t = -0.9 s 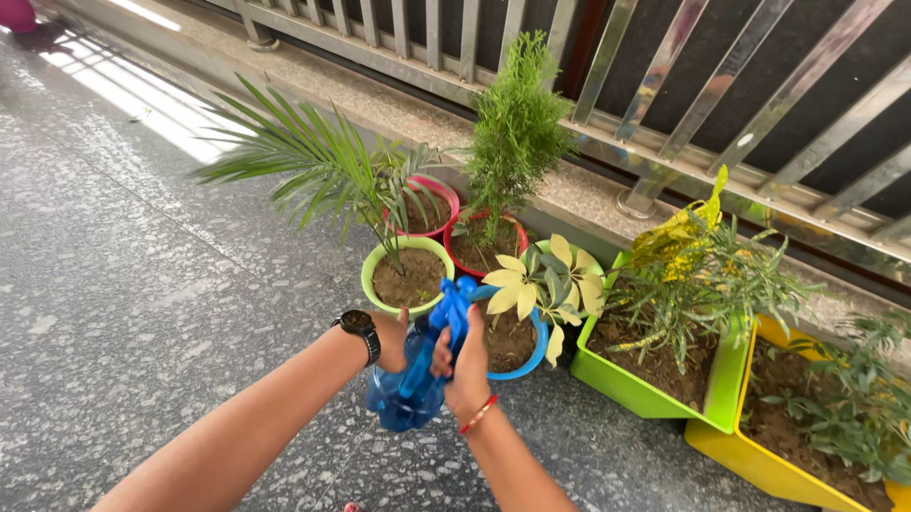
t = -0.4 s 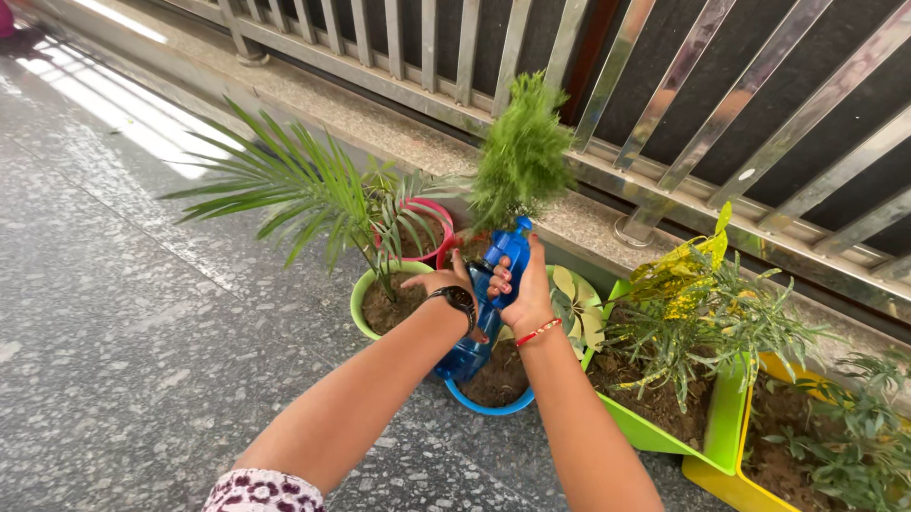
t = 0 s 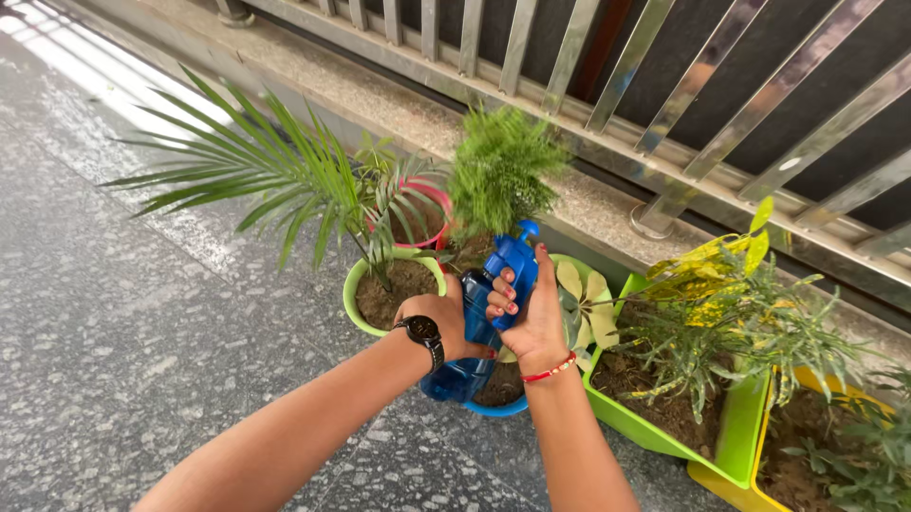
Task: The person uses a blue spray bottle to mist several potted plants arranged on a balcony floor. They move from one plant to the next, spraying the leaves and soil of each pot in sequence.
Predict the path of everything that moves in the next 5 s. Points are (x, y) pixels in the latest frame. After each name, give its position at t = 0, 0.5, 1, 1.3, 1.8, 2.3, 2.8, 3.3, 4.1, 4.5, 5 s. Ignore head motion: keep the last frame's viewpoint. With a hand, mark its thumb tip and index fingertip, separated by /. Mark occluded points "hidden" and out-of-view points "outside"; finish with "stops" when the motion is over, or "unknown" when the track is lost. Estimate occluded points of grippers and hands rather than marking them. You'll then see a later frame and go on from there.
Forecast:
blue spray bottle: (480, 313) (473, 306) (471, 307) (470, 305) (470, 308) (468, 309) (469, 310) (460, 319) (451, 322) stops
left hand: (496, 360)/(443, 267) (477, 360)/(441, 271) (477, 362)/(435, 268) (477, 362)/(437, 267) (477, 363)/(438, 269) (474, 361)/(435, 268) (473, 363)/(437, 269) (462, 371)/(431, 277) (462, 370)/(423, 278) (464, 373)/(425, 280) (462, 377)/(424, 286)
right hand: (544, 243)/(515, 280) (539, 258)/(517, 284) (537, 254)/(513, 280) (533, 258)/(513, 282) (536, 258)/(514, 283) (538, 257)/(512, 283) (534, 262)/(512, 285) (517, 278)/(503, 293) (511, 273)/(494, 293) (524, 269)/(496, 298) (520, 277)/(493, 303)

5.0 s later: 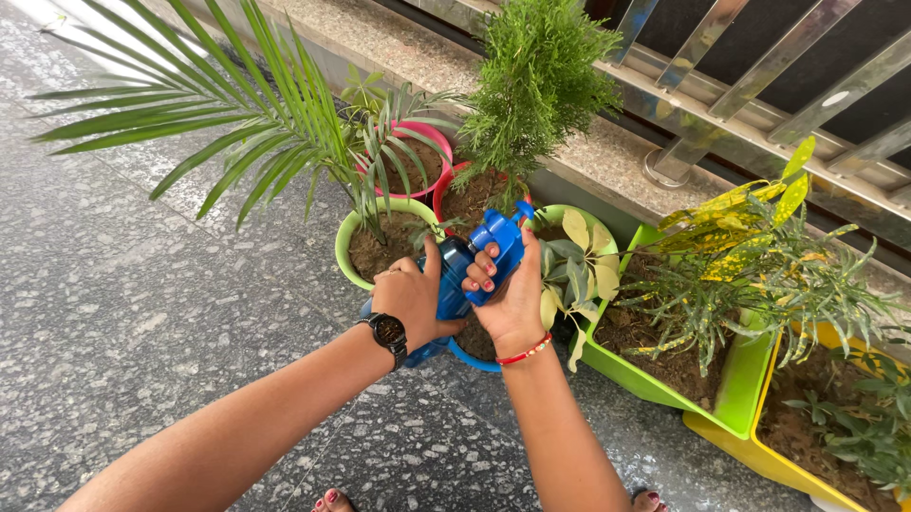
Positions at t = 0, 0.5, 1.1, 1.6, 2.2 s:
blue spray bottle: (454, 282) (440, 290) (431, 314) (415, 329) (414, 345)
left hand: (464, 333)/(423, 238) (453, 341)/(410, 248) (470, 261)/(463, 224) (476, 236)/(473, 199) (454, 265)/(461, 233)
right hand: (528, 227)/(499, 256) (501, 241)/(482, 266) (500, 250)/(460, 293) (474, 287)/(436, 336) (459, 298)/(433, 343)

